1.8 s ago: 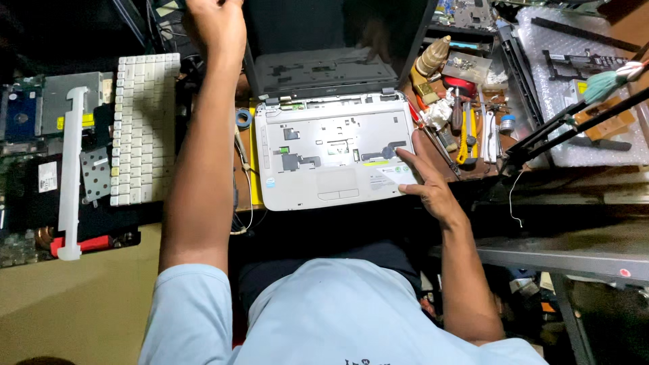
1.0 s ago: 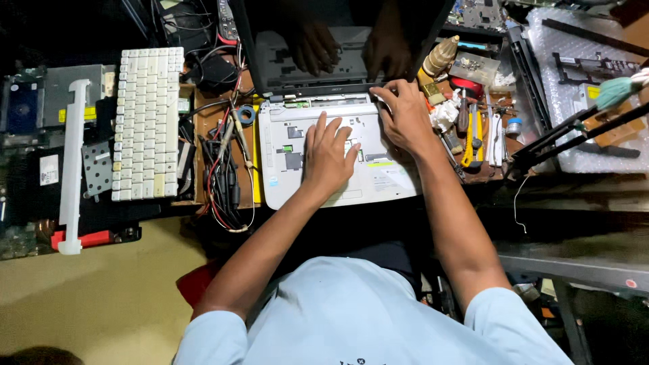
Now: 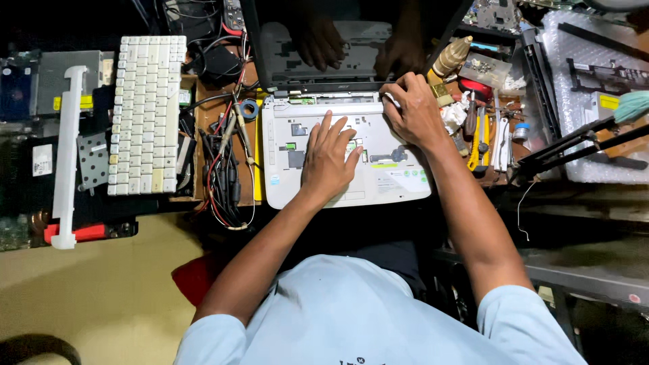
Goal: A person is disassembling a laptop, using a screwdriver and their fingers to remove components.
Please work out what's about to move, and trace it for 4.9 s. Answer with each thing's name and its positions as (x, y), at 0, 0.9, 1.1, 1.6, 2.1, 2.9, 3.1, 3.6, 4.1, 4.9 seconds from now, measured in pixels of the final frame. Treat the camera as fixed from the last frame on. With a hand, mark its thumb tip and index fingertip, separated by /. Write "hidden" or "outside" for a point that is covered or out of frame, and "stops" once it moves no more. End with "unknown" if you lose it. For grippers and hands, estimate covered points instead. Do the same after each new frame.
red-handled screwdriver: (447, 135) (447, 135) (447, 135) (447, 135) (447, 135) (413, 161) (420, 158) (424, 166) (446, 93) (431, 35)
left hand: (361, 149)/(354, 134) (372, 135)/(365, 124) (385, 119)/(378, 104) (374, 124)/(369, 108) (350, 137)/(345, 127) (346, 137)/(342, 132) (344, 134)/(342, 132) (345, 138)/(346, 132) (388, 113)/(381, 91) (382, 97)/(382, 91)
right hand: (384, 99)/(382, 92) (403, 99)/(392, 95) (401, 100)/(389, 94) (438, 110)/(439, 109) (442, 150)/(452, 152) (433, 125)/(447, 125) (432, 119)/(440, 120) (456, 89)/(452, 86) (430, 83)/(428, 79) (409, 93)/(410, 94)

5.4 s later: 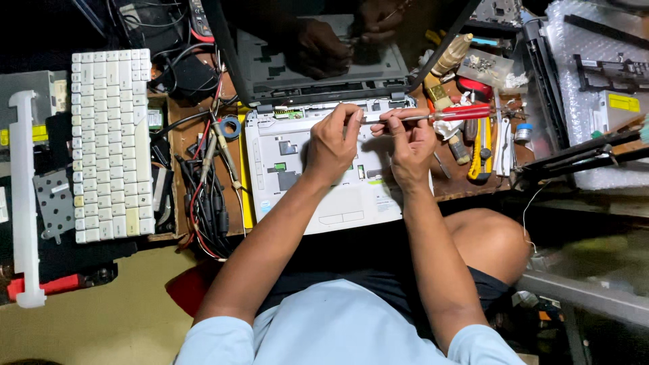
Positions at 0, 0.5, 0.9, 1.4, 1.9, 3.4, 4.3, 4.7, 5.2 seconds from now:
red-handled screwdriver: (428, 118) (433, 119) (437, 117) (501, 95) (488, 77) (488, 68) (473, 69) stops
left hand: (358, 112)/(360, 116) (344, 100)/(352, 114) (348, 102)/(355, 114) (366, 119)/(368, 106) (376, 139)/(382, 127) stops
right hand: (392, 116)/(395, 118) (414, 113)/(415, 114) (415, 110)/(417, 112) (454, 85)/(452, 86) (450, 82)/(447, 86) (442, 65)/(542, 26) (495, 16)/(519, 42) (483, 18)/(516, 58) (490, 24)/(512, 33)

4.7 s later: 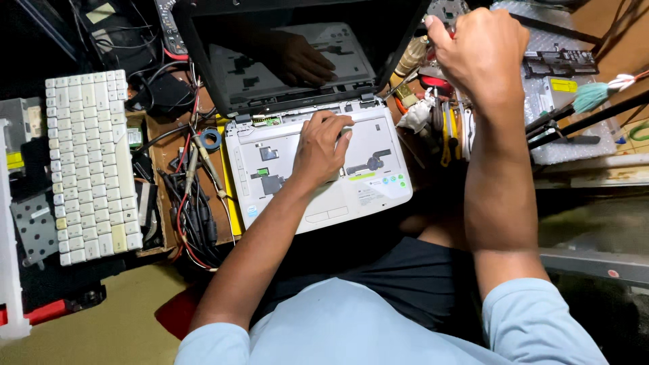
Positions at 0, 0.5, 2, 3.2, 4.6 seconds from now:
red-handled screwdriver: (424, 61) (426, 58) (415, 57) (312, 113) (311, 134)
left hand: (348, 135)/(351, 124) (347, 135)/(351, 125) (345, 135)/(348, 126) (264, 167)/(273, 149) (228, 168)/(233, 163)
right hand: (431, 18)/(465, 51) (437, 23)/(457, 30) (438, 33)/(448, 15) (295, 125)/(298, 98) (292, 139)/(295, 133)

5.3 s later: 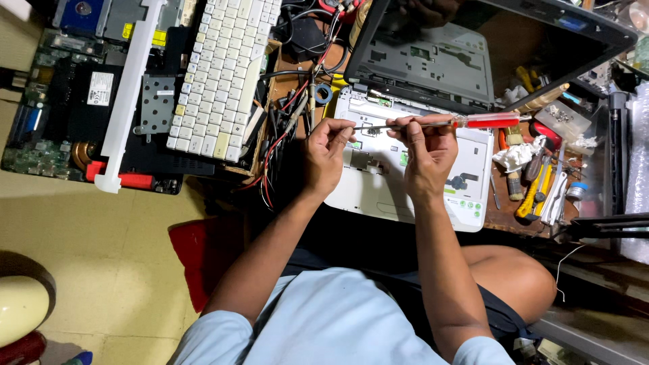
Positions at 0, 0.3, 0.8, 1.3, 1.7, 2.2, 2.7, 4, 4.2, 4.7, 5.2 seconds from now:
red-handled screwdriver: (438, 124) (437, 122) (436, 122) (433, 123) (434, 122) (442, 95) (392, 61) (385, 52) (382, 54) (379, 49) (390, 40)
left hand: (349, 127)/(354, 125) (342, 122)/(352, 114) (350, 126)/(353, 129) (352, 128)/(354, 131) (351, 127)/(355, 131) (350, 127)/(340, 109) (348, 129)/(340, 110) (366, 67)/(361, 56) (357, 61)/(364, 70) (358, 61)/(365, 64) (369, 58)/(367, 70)
right hand: (414, 121)/(417, 120) (416, 119)/(418, 116) (418, 119)/(421, 116) (419, 120)/(420, 116) (418, 118)/(419, 116) (407, 89)/(411, 89) (371, 67)/(377, 71) (360, 34)/(399, 51) (348, 43)/(372, 29) (351, 33)/(392, 29) (367, 21)/outside

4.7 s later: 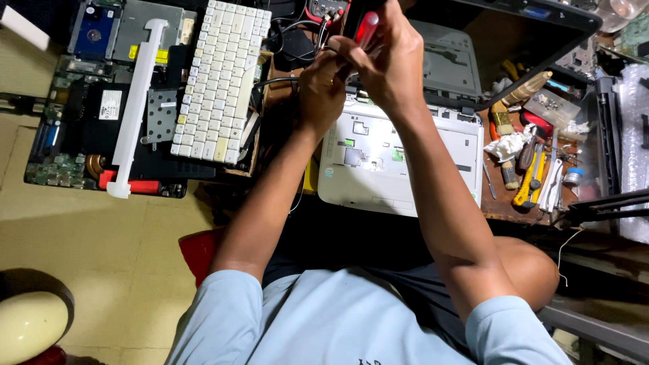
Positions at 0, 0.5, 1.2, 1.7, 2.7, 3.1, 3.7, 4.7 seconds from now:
red-handled screwdriver: (356, 48) (363, 40) (387, 51) (506, 124) stops
left hand: (346, 64)/(351, 66) (355, 60)/(353, 71) (387, 65)/(396, 71) (347, 96)/(352, 87) (360, 105)/(364, 93) (353, 110)/(365, 95) (361, 110)/(373, 97) (365, 112)/(375, 107)
right hand: (333, 37)/(369, 30) (346, 25)/(375, 1) (385, 85)/(387, 65) (507, 166)/(500, 163) (408, 100)/(404, 95) (388, 103)/(383, 96) (390, 106)/(385, 101) (388, 115)/(383, 104)

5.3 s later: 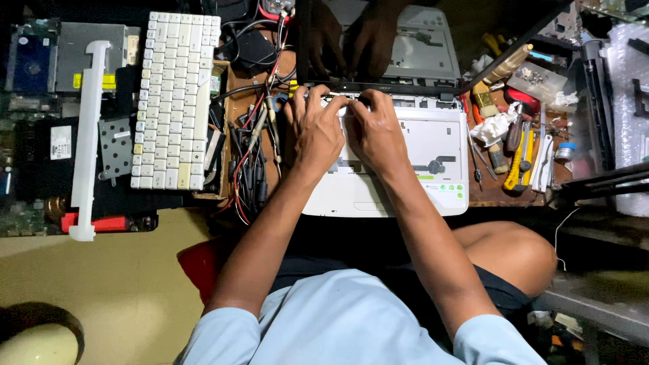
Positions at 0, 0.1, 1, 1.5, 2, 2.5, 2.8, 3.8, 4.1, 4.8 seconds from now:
left hand: (332, 116)/(344, 105) (333, 116)/(344, 103) (346, 100)/(345, 103) stops
right hand: (355, 117)/(350, 107) (353, 118)/(350, 108) (356, 108)/(354, 102) (353, 101)/(356, 102) (362, 107)/(355, 104) (361, 109)/(353, 106) (360, 111)/(353, 106) (362, 109)/(356, 106) (363, 108)/(357, 106) (358, 102)/(356, 98)

